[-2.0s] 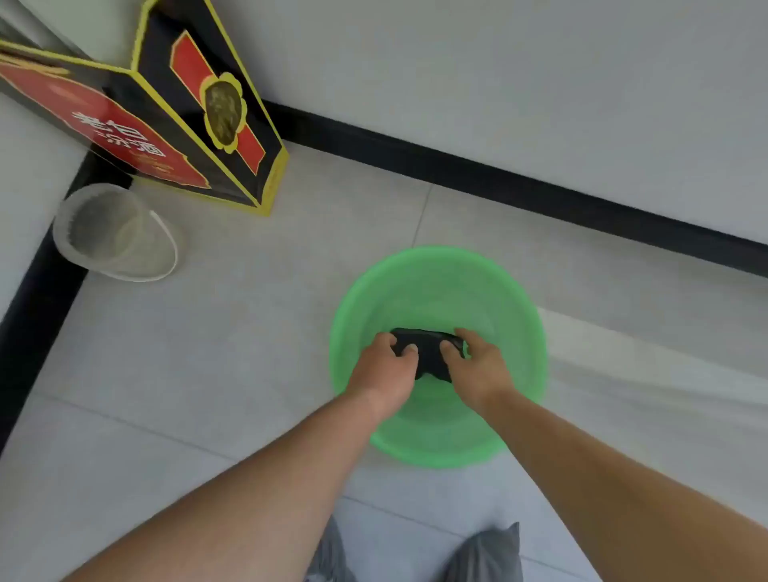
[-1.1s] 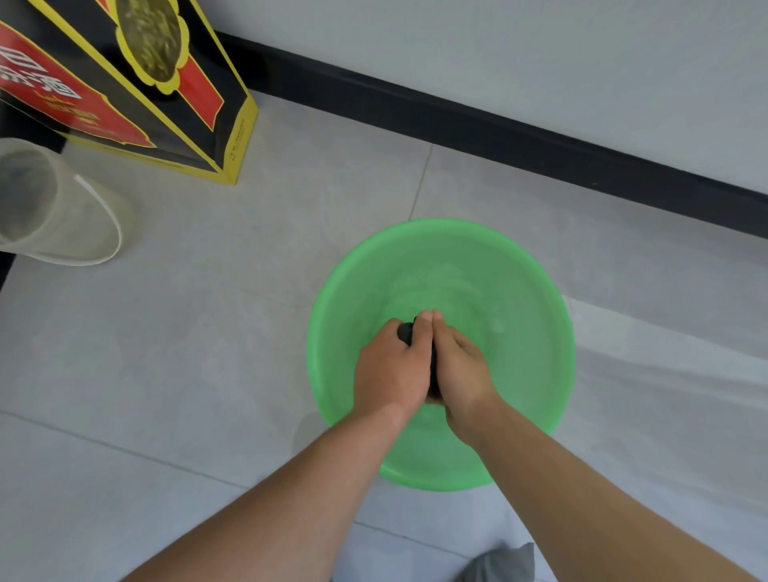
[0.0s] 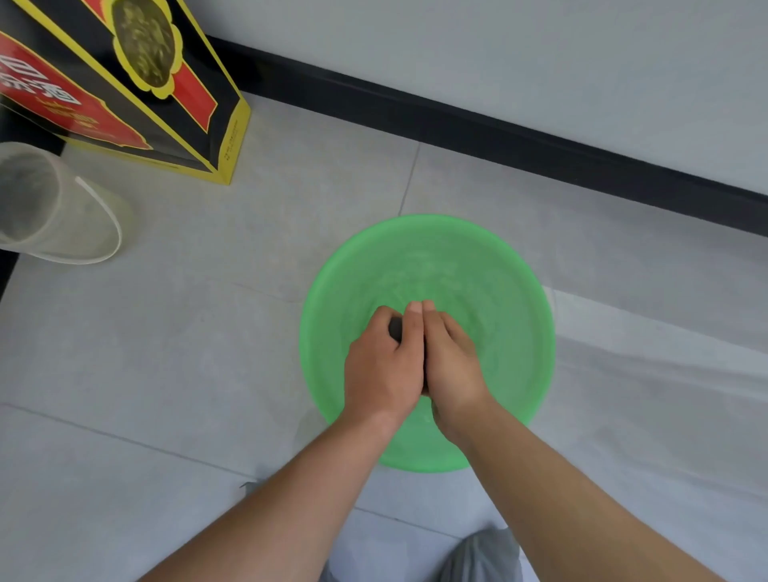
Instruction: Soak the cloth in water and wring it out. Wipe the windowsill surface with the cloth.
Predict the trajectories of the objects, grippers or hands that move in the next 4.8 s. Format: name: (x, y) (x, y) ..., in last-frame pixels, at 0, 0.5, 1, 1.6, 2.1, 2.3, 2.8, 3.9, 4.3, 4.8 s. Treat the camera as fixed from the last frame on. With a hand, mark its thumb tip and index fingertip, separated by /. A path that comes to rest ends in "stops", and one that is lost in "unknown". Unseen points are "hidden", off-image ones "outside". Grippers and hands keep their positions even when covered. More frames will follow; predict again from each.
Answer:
dark gray cloth: (414, 344) (414, 348) (419, 360) (442, 350) hidden hidden hidden hidden hidden hidden
left hand: (413, 300)/(411, 337) (395, 312)/(403, 350) (405, 329)/(405, 348) (415, 313)/(406, 325) unknown
right hand: (419, 306)/(401, 330) (413, 334)/(423, 344) (420, 330)/(414, 345) (478, 323)/(494, 275) unknown

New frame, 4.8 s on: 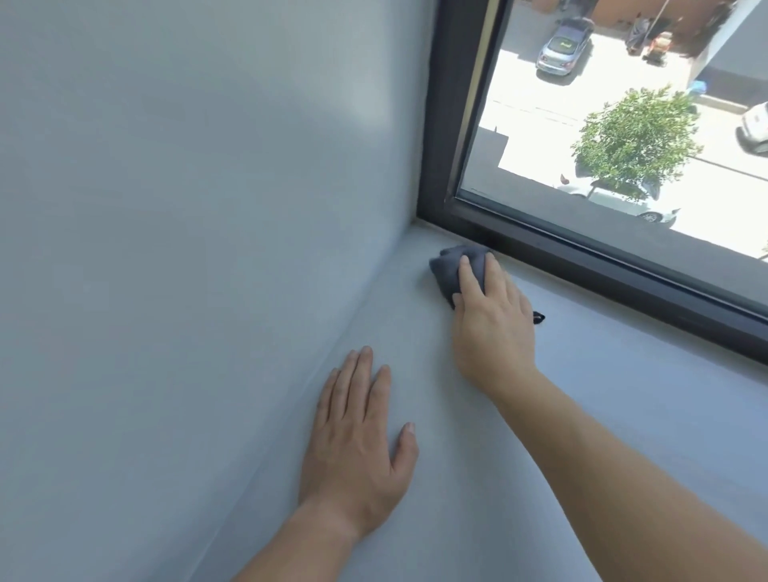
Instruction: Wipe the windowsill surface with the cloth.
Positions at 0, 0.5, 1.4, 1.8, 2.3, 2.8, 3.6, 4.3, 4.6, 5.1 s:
dark gray cloth: (468, 277) (512, 294) (419, 284) (429, 299) (467, 351) (540, 291) (448, 315) (494, 447) (503, 472) (476, 552)
left hand: (404, 427)/(380, 373) (404, 426)/(379, 373) (387, 476)/(378, 415) (392, 472)/(384, 411) (400, 461)/(390, 402) (406, 441)/(395, 384) (403, 527)/(388, 458) (422, 551)/(405, 479) (421, 570)/(404, 496) outside
right hand: (464, 297)/(472, 260) (506, 318)/(509, 277) (421, 304)/(410, 267) (432, 321)/(422, 284) (482, 378)/(462, 336) (535, 316)/(541, 274) (460, 339)/(442, 301) (517, 484)/(489, 432) (523, 513)/(498, 457) outside/(463, 544)

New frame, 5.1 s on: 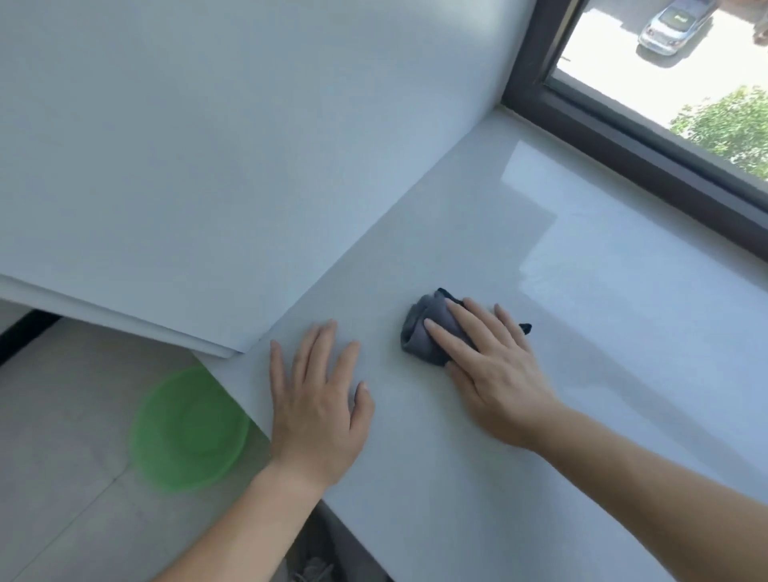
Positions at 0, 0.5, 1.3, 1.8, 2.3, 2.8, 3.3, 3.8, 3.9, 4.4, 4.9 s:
dark gray cloth: (440, 329) (382, 288) (467, 356) (384, 300) (304, 368) (276, 445) (359, 475) (488, 330) (552, 286) (584, 202) (586, 211)
left hand: (358, 385)/(352, 348) (349, 417)/(333, 374) (359, 469)/(328, 426) (364, 514)/(286, 492) (385, 537)/(308, 518) (403, 557)/(316, 536) (389, 565)/(304, 542) (390, 481)/(356, 425) (418, 447)/(394, 394) (525, 285)/(518, 257) (517, 280)/(516, 241)
right hand: (453, 360)/(432, 324) (404, 306)/(380, 274) (490, 384)/(464, 344) (398, 322)/(378, 283) (320, 391)/(289, 356) (304, 456)/(260, 438) (395, 484)/(353, 467) (505, 354)/(485, 313) (548, 310)/(547, 267) (578, 220)/(588, 185) (576, 228)/(592, 195)

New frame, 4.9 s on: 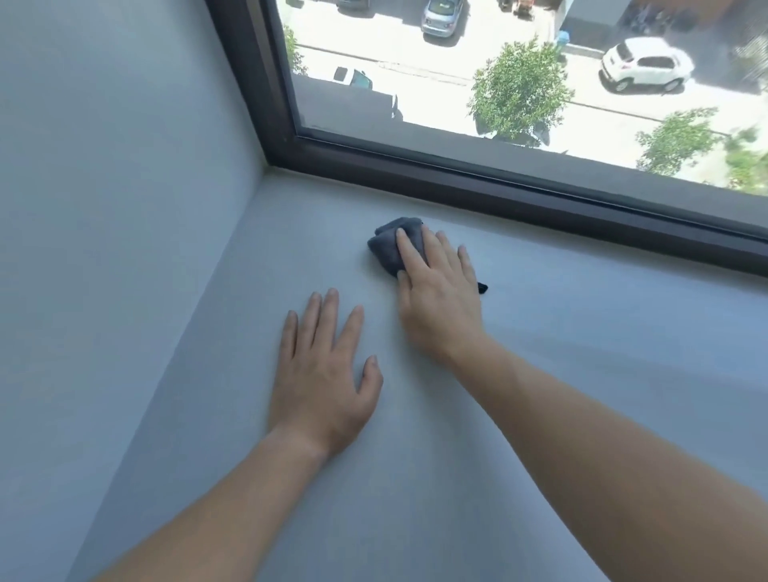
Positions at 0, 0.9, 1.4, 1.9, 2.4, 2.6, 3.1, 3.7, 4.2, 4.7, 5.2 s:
dark gray cloth: (404, 250) (469, 273) (504, 325) (399, 390) (447, 434) (427, 470) outside outside outside outside outside
left hand: (368, 359)/(353, 310) (357, 354)/(349, 299) (342, 378)/(341, 328) (326, 447)/(327, 382) (320, 470)/(321, 402) (297, 526)/(307, 449) (283, 525)/(299, 447) outside/(244, 545) outside/(244, 544) outside/(353, 549) outside/(348, 547)
right hand: (404, 272)/(403, 231) (472, 295)/(477, 255) (492, 347)/(511, 304) (398, 426)/(403, 370) (449, 477)/(453, 417) (415, 515)/(433, 451) outside/(350, 570) outside outside outside outside/(589, 563)

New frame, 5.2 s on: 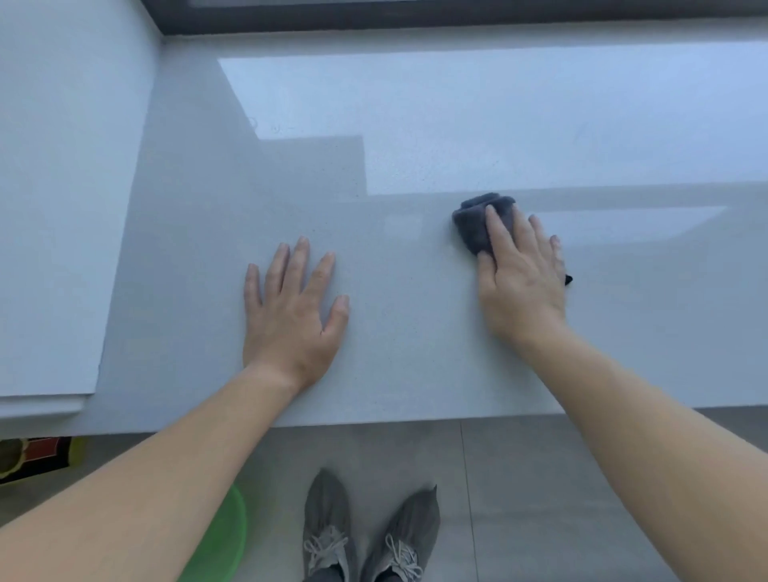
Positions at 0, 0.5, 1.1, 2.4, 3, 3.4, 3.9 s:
dark gray cloth: (491, 228) (456, 177) (464, 109) (501, 47) (539, 52) (542, 75) (510, 146)
left hand: (341, 297)/(325, 252) (363, 195)/(358, 159) (379, 143)/(373, 118) (400, 112)/(400, 93) (453, 135)/(434, 106) (450, 129)/(435, 100) (453, 172)/(435, 142)
right hand: (488, 255)/(493, 211) (452, 203)/(456, 160) (468, 130)/(463, 95) (497, 68)/(497, 34) (536, 75)/(538, 42) (543, 97)/(546, 61) (517, 173)/(508, 136)

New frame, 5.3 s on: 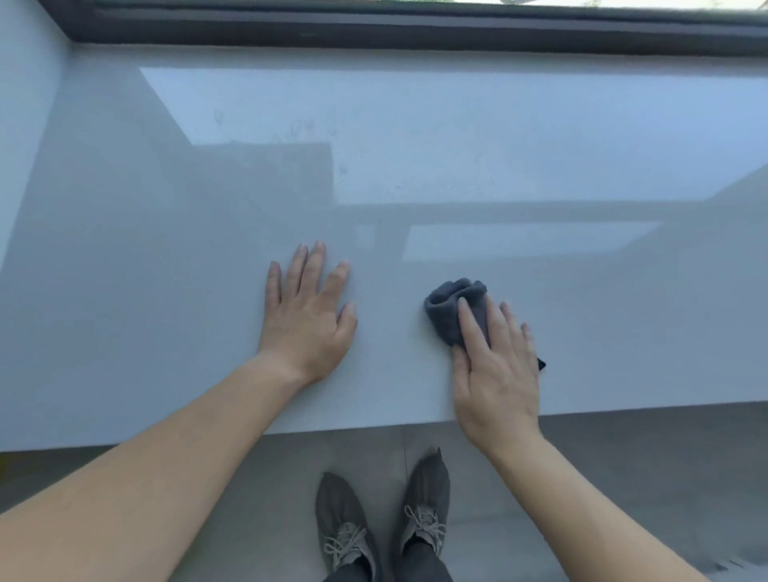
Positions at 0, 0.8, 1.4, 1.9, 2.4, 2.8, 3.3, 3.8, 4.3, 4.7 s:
dark gray cloth: (463, 314) (541, 260) (453, 244) (461, 196) (491, 109) (489, 73) (467, 74) (509, 76) (543, 80) (540, 100)
left hand: (348, 304)/(340, 257) (417, 263)/(400, 221) (412, 261)/(398, 224) (399, 205)/(387, 183) (401, 133)/(386, 102) (404, 128)/(387, 99) (404, 128)/(386, 99) (437, 128)/(417, 111) (473, 171)/(447, 146) (472, 168)/(447, 144)
right hand: (462, 348)/(468, 302) (538, 287)/(541, 248) (466, 274)/(449, 233) (470, 212)/(459, 184) (488, 123)/(488, 98) (483, 79)/(486, 67) (464, 90)/(466, 60) (513, 90)/(507, 66) (537, 97)/(538, 70) (538, 121)/(537, 89)

